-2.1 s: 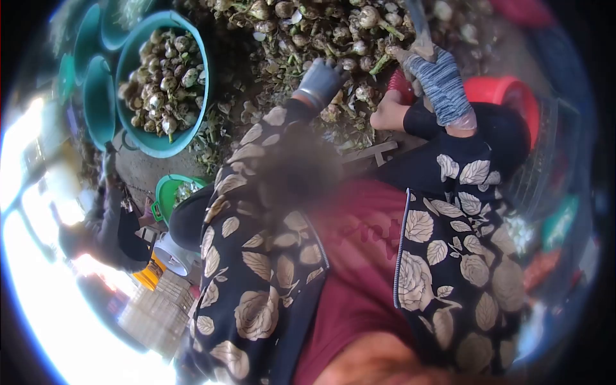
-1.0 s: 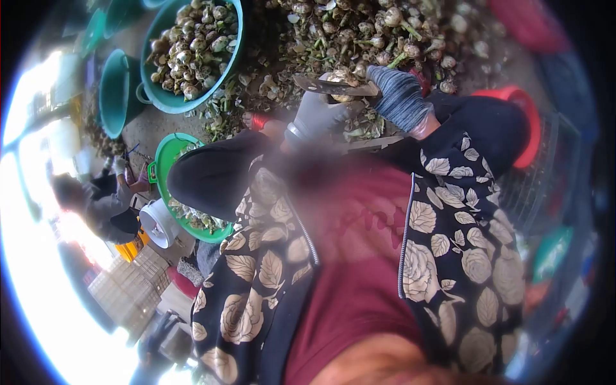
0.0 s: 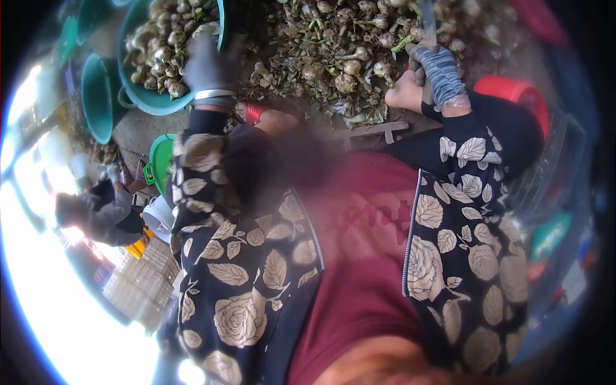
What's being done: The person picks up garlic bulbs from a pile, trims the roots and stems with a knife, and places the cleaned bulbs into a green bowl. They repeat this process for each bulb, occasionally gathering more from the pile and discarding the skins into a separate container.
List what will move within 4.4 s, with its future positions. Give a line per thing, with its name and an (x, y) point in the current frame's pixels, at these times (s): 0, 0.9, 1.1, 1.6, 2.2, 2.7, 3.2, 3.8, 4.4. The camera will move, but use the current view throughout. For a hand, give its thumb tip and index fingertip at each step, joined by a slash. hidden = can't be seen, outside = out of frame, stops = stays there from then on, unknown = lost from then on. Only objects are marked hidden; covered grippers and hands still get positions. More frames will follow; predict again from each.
knife: (428, 27) (332, 86) (338, 89) (361, 80) (374, 29) (349, 53) (332, 75) (379, 42) (426, 19)
garlic bulb: (345, 84) (334, 75) (335, 83) (332, 95) hidden hidden hidden hidden hidden
garlic bulb: (313, 71) (313, 71) (313, 71) (313, 71) (313, 71) (322, 58) (337, 72) (333, 98) (208, 31)
left hand: (241, 39)/(214, 32) (359, 101)/(349, 72) (357, 107)/(346, 77) (344, 121)/(352, 101) (270, 68)/(254, 63) (334, 68)/(319, 50) (360, 91)/(349, 67) (356, 119)/(332, 80) (233, 46)/(214, 35)
right hand: (406, 47)/(412, 59) (371, 91)/(373, 77) (373, 86)/(371, 68) (370, 86)/(370, 67) (396, 86)/(388, 62) (373, 71)/(377, 63) (370, 79)/(365, 62) (378, 59)/(383, 45) (415, 37)/(420, 42)

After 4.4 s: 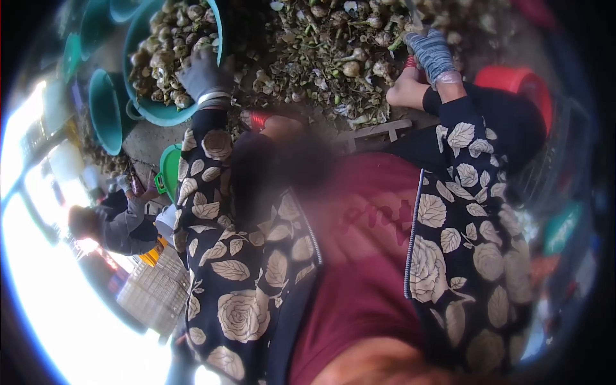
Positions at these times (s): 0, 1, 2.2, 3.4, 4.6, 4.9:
knife: (414, 14) (311, 85) (336, 73) (334, 75) (335, 78) (387, 29)
garlic bulb: (351, 68) (317, 77) (329, 88) hidden hidden hidden
garlic bulb: hidden hidden hidden (335, 69) (337, 91) (192, 48)
left hand: (229, 59)/(210, 50) (334, 90)/(335, 81) (335, 116)/(338, 113) (358, 92)/(348, 65) (341, 115)/(344, 109) (209, 54)/(203, 46)
right hand: (405, 33)/(411, 37) (352, 90)/(351, 74) (362, 78)/(366, 68) (368, 84)/(371, 69) (361, 82)/(363, 72) (381, 57)/(390, 54)

